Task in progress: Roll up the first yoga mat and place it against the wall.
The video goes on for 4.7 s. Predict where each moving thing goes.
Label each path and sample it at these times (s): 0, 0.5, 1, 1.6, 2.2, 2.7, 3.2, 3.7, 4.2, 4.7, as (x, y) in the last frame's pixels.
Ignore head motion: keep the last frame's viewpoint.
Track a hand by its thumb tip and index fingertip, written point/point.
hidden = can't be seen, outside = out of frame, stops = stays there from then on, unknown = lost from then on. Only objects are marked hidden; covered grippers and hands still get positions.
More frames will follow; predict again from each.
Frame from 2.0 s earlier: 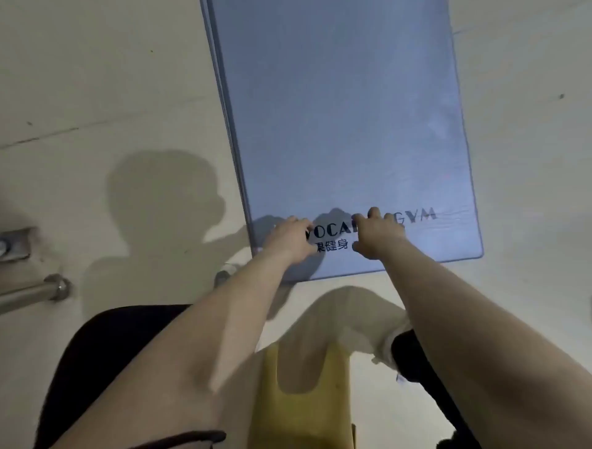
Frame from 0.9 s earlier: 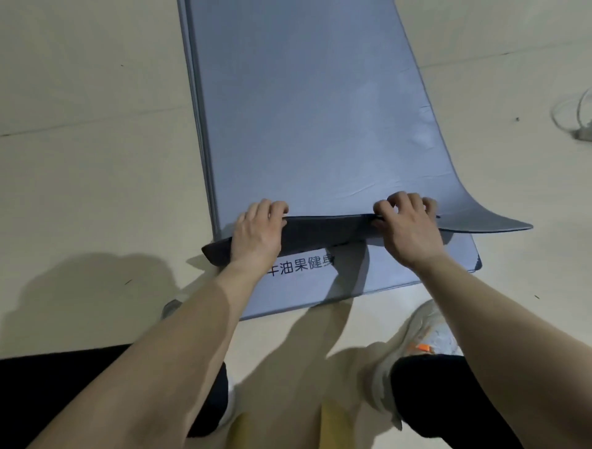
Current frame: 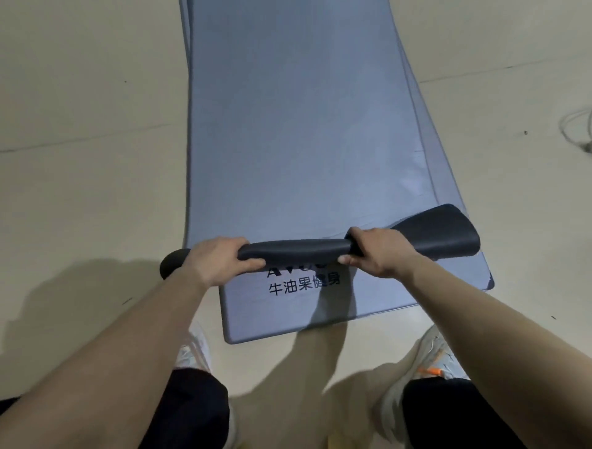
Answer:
blue-grey yoga mat with black underside: (305, 148) (305, 151) (301, 147) (302, 141) (302, 138) (299, 138) (304, 120) (313, 150) (318, 136) (309, 164)
left hand: (263, 259)/(246, 257) (259, 205)/(243, 203) (263, 256)/(263, 217) (284, 231)/(261, 196) (262, 234)/(268, 188) (269, 221)/(258, 183) (268, 207)/(263, 154) (268, 243)/(277, 204) (276, 198)/(265, 145) (270, 245)/(264, 197)
right hand: (340, 256)/(355, 241) (316, 229)/(336, 205) (316, 250)/(328, 217) (322, 235)/(327, 190) (330, 232)/(331, 187) (325, 236)/(322, 187) (322, 203)/(324, 153) (338, 274)/(343, 209) (346, 221)/(350, 163) (334, 240)/(333, 185)

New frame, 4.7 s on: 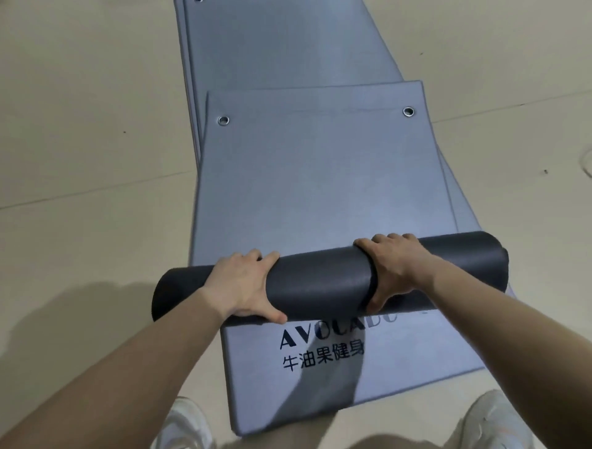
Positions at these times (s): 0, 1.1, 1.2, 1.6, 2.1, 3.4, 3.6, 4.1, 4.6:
blue-grey yoga mat with black underside: (324, 218) (324, 204) (328, 237) (334, 251) (333, 209) (288, 237) (221, 263) (78, 314) (12, 320)
left hand: (287, 322)/(275, 258) (296, 266)/(283, 208) (296, 306)/(285, 244) (304, 284)/(280, 234) (304, 247)/(287, 181) (236, 243)/(199, 204) (198, 244)/(131, 243) (94, 305)/(20, 291) (37, 344)/outside
right hand: (361, 313)/(352, 242) (354, 266)/(354, 203) (361, 301)/(355, 234) (368, 323)/(366, 239) (354, 246)/(355, 182) (293, 271)/(310, 217) (202, 297)/(235, 245) (76, 381)/(98, 299) outside

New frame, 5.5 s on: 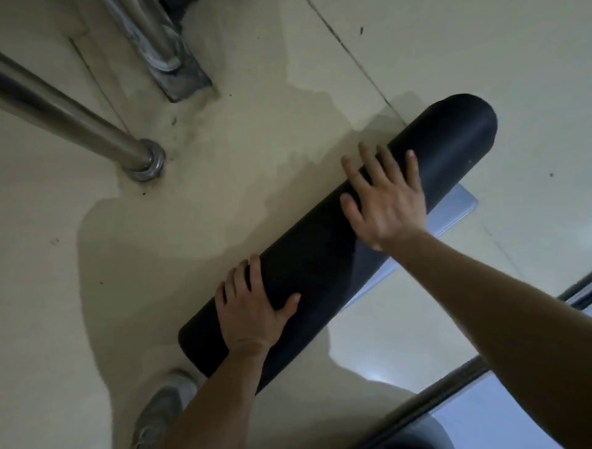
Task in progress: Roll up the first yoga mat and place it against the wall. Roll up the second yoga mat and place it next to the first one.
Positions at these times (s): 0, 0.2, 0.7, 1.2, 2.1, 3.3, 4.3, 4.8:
blue-grey yoga mat with black underside: (335, 245) (349, 230) (358, 201) (343, 255) (120, 304) hidden hidden hidden
blue-grey yoga mat with black underside: (490, 417) (490, 417) (490, 417) (490, 417) (490, 417) outside outside outside
left hand: (297, 289)/(254, 263) (299, 266)/(261, 244) (325, 244)/(293, 225) (335, 289)/(298, 222) (263, 250)/(229, 174) outside outside outside
right hand: (341, 197)/(346, 161) (343, 176)/(344, 146) (361, 173)/(360, 148) (351, 258)/(394, 252) (269, 242)/(295, 238) outside outside outside

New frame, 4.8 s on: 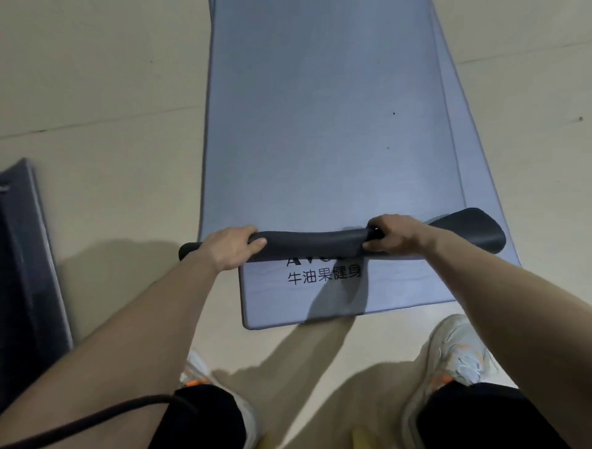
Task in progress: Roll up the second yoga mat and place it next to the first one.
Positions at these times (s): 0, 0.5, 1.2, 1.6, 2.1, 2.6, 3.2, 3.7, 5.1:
blue-grey yoga mat with black underside: (328, 148) (328, 143) (330, 150) (331, 139) (327, 135) (328, 131) (329, 148) (333, 142) (335, 144)
left hand: (263, 238)/(252, 242) (270, 200)/(266, 203) (286, 247)/(286, 239) (311, 235)/(297, 184) (286, 245)/(298, 210) (308, 230)/(287, 176) (287, 262)/(299, 225) (305, 254)/(283, 192) (305, 197)/(292, 148)
right hand: (363, 245)/(370, 238) (358, 258)/(371, 214) (355, 276)/(363, 232) (354, 227)/(371, 196) (362, 248)/(356, 211) (349, 235)/(359, 179) (363, 262)/(351, 216) (349, 237)/(358, 188) (366, 227)/(360, 168)

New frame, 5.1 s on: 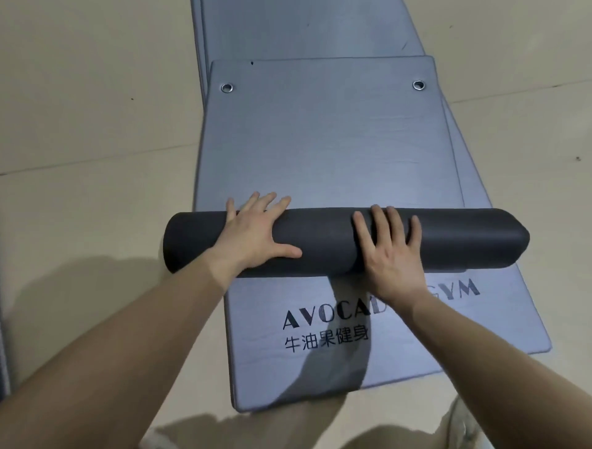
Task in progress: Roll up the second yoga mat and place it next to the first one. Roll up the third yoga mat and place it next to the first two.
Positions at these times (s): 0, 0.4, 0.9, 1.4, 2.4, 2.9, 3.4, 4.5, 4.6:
blue-grey yoga mat with black underside: (333, 190) (331, 213) (338, 226) (340, 213) (339, 219) (301, 261) (237, 297) (24, 330) (24, 330)
left hand: (303, 253)/(286, 196) (290, 312)/(289, 242) (311, 310)/(281, 240) (296, 268)/(296, 198) (311, 259)/(298, 181) (250, 280)/(241, 207) (174, 280)/(168, 275) (39, 343)/(28, 316) (142, 326)/(135, 296)
right hand: (371, 282)/(362, 217) (362, 310)/(356, 243) (359, 313)/(356, 226) (360, 270)/(358, 203) (360, 252)/(355, 181) (294, 293)/(315, 245) (175, 328)/(212, 286) (103, 330)/(135, 283) (207, 324)/(224, 281)

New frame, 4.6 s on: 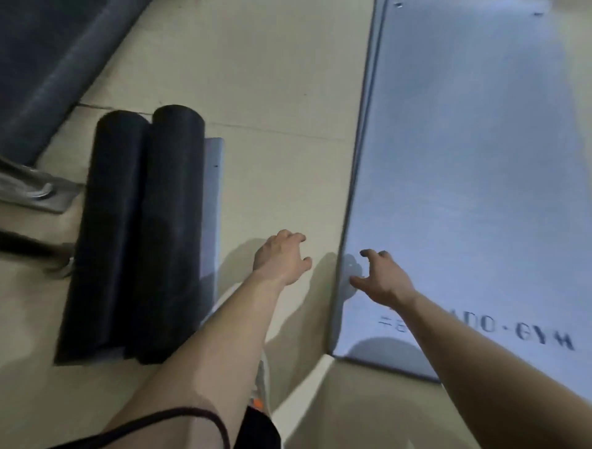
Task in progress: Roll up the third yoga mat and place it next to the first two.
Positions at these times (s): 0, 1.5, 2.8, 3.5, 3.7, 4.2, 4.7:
blue-grey yoga mat with black underside: (467, 190) (497, 231) (489, 203) (483, 214) (475, 213) (485, 215) (486, 219)
left hand: (310, 258)/(303, 237) (420, 346)/(419, 306) (431, 283)/(429, 251) (426, 278)/(408, 257) (411, 308)/(412, 246) (416, 318)/(415, 283) (430, 306)/(417, 263)
right hand: (350, 277)/(363, 253) (523, 358)/(521, 327) (499, 301)/(497, 269) (472, 345)/(480, 282) (466, 315)/(480, 262) (476, 336)/(468, 295) (469, 318)/(473, 277)

